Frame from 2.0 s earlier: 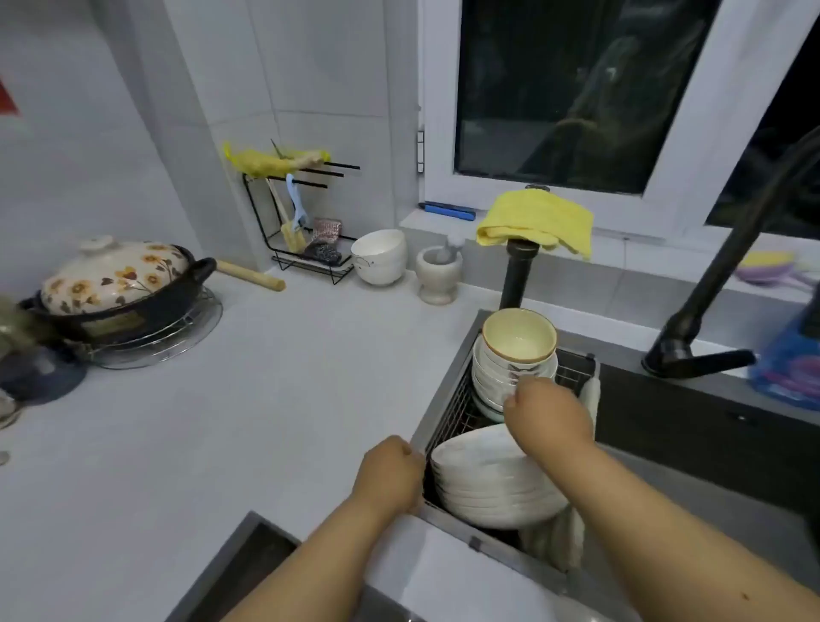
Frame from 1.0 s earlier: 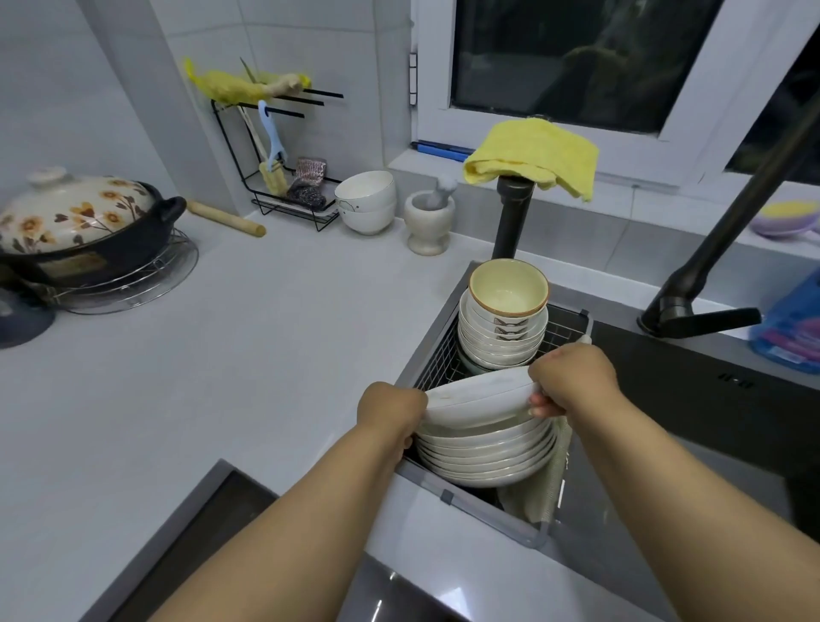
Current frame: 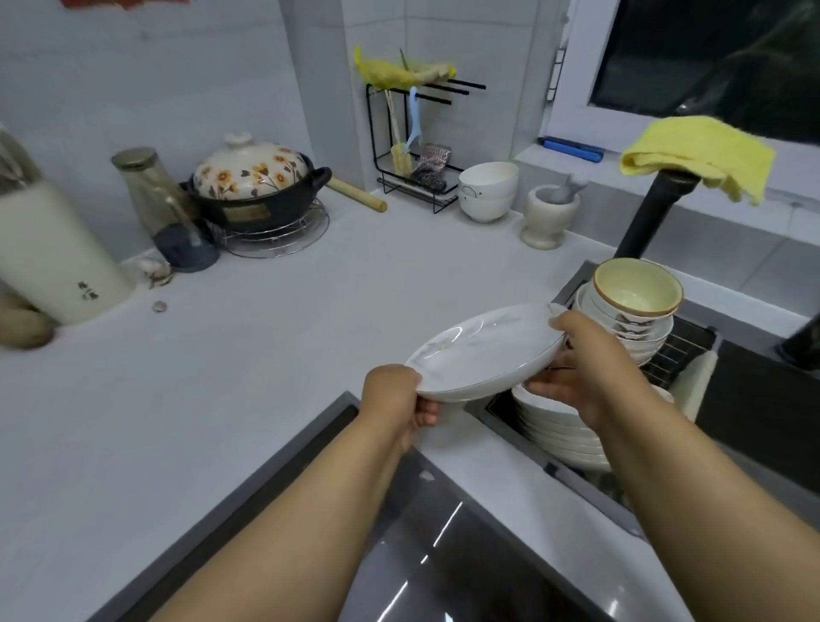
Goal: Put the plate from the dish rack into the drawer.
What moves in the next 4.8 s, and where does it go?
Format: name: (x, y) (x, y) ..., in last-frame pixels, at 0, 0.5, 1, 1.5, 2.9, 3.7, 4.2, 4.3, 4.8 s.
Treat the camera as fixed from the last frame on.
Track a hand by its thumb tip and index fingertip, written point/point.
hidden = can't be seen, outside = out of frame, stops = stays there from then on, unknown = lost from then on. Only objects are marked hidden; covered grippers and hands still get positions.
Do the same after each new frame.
white plate: (487, 351) (308, 393) (22, 556) outside hidden hidden outside outside hidden
left hand: (413, 386)/(431, 385) (242, 439)/(260, 445) outside outside unknown
right hand: (546, 321)/(542, 322) (366, 359)/(365, 341) (101, 447)/(87, 448) outside unknown

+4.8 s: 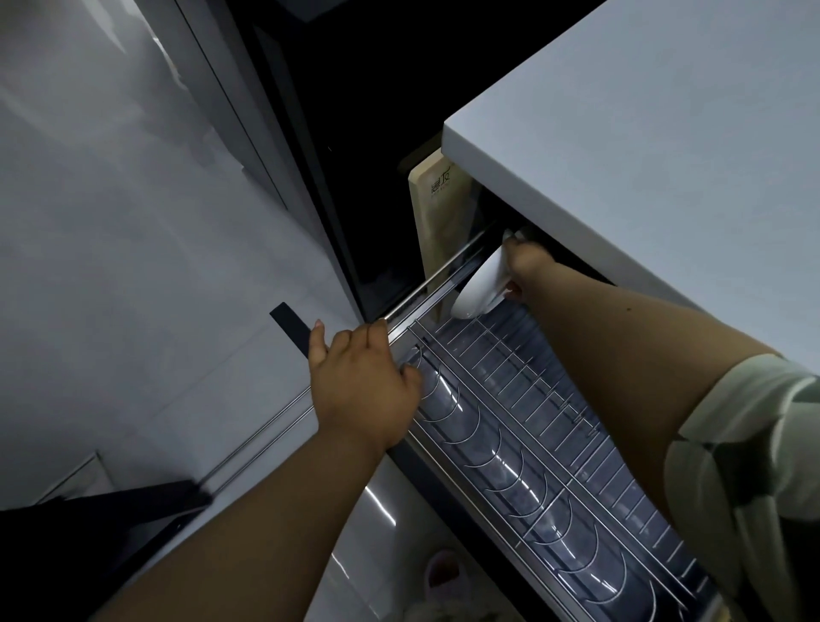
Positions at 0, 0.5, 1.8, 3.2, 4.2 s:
right hand: (505, 231)/(499, 249) (518, 305)/(506, 332) unknown

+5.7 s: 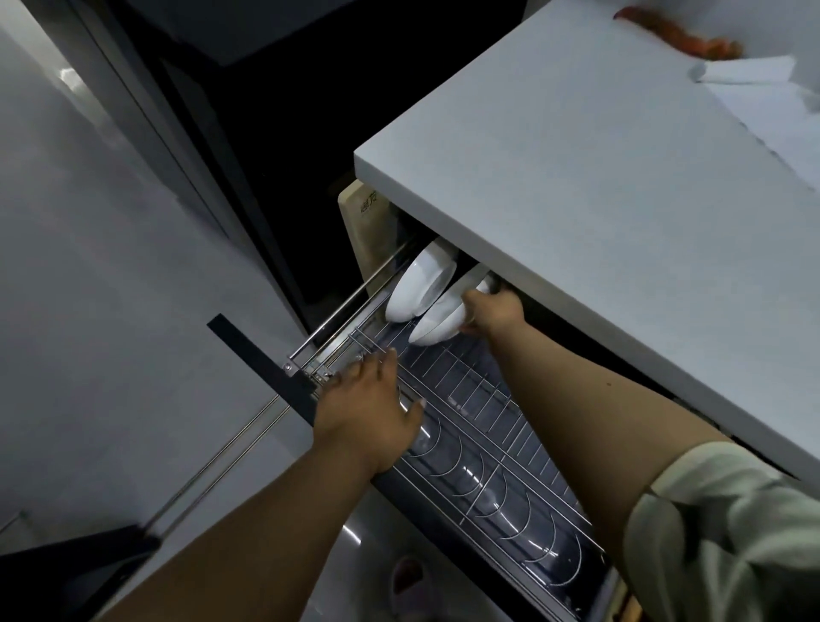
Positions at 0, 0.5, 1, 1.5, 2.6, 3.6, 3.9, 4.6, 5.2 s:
white plate: (448, 310) (425, 310) (423, 298) (429, 291) stops
left hand: (423, 389)/(392, 334) (417, 392)/(391, 340) (415, 393)/(392, 340) (415, 393)/(396, 350) outside outside unknown
right hand: (464, 293)/(470, 297) (435, 278)/(453, 285) (424, 257)/(433, 274) (432, 311)/(447, 318) outside unknown

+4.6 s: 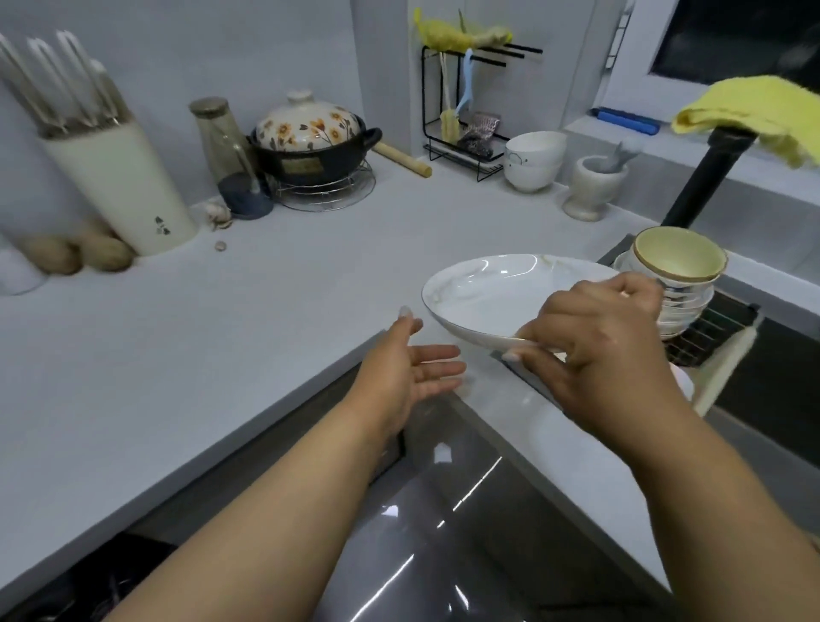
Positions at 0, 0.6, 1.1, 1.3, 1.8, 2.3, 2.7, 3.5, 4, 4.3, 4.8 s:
white plate: (512, 299) (247, 398) outside outside outside outside outside outside outside stops
left hand: (407, 308)/(428, 323) (143, 447)/(168, 419) outside outside outside outside outside outside outside outside outside
right hand: (511, 339)/(523, 347) (273, 346)/(308, 308) outside outside outside outside outside outside outside outside outside

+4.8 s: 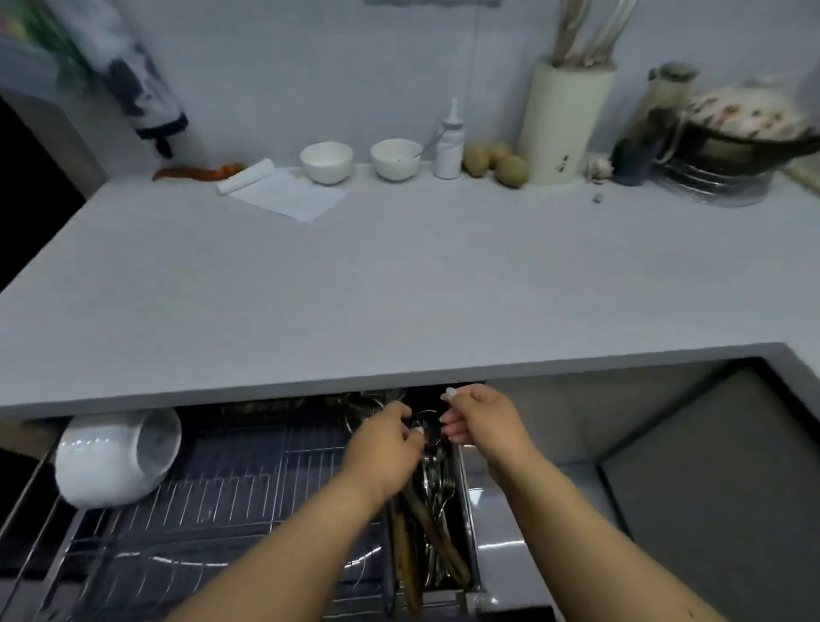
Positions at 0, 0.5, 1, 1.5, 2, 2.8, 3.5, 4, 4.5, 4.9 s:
white plate: hidden outside outside outside outside (759, 368) (385, 445) (207, 496) (170, 457) (161, 454)
left hand: (418, 423)/(413, 406) (676, 426)/(664, 412) outside outside outside (693, 360)/(698, 354) (245, 437)/(289, 449) (60, 549)/(64, 541) (85, 553)/(59, 530) (87, 554)/(62, 532)
right hand: (448, 391)/(444, 403) (783, 407)/(773, 415) outside outside outside outside (450, 397)/(423, 400) (222, 478)/(234, 466) (162, 445)/(191, 425) (138, 439)/(164, 435)

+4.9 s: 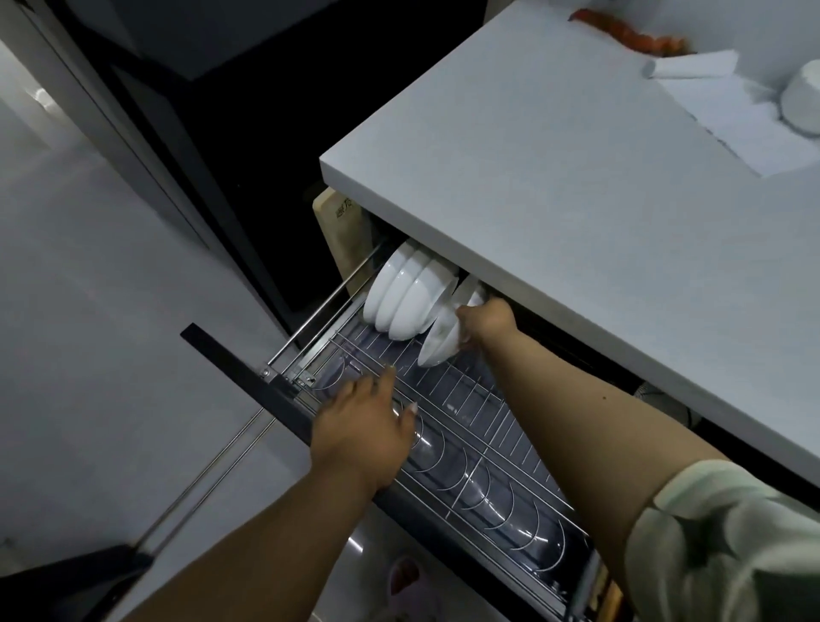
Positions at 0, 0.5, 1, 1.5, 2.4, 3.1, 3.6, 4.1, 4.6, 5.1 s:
white plate: (447, 326) (431, 319) (429, 315) (438, 314) (438, 314) hidden hidden hidden hidden hidden
left hand: (412, 398)/(390, 356) (409, 397)/(390, 359) (408, 397)/(391, 364) (409, 403)/(391, 379) outside outside outside outside unknown
right hand: (449, 304)/(462, 311) (432, 276)/(439, 295) (436, 290)/(454, 306) (454, 363)/(461, 382) outside unknown

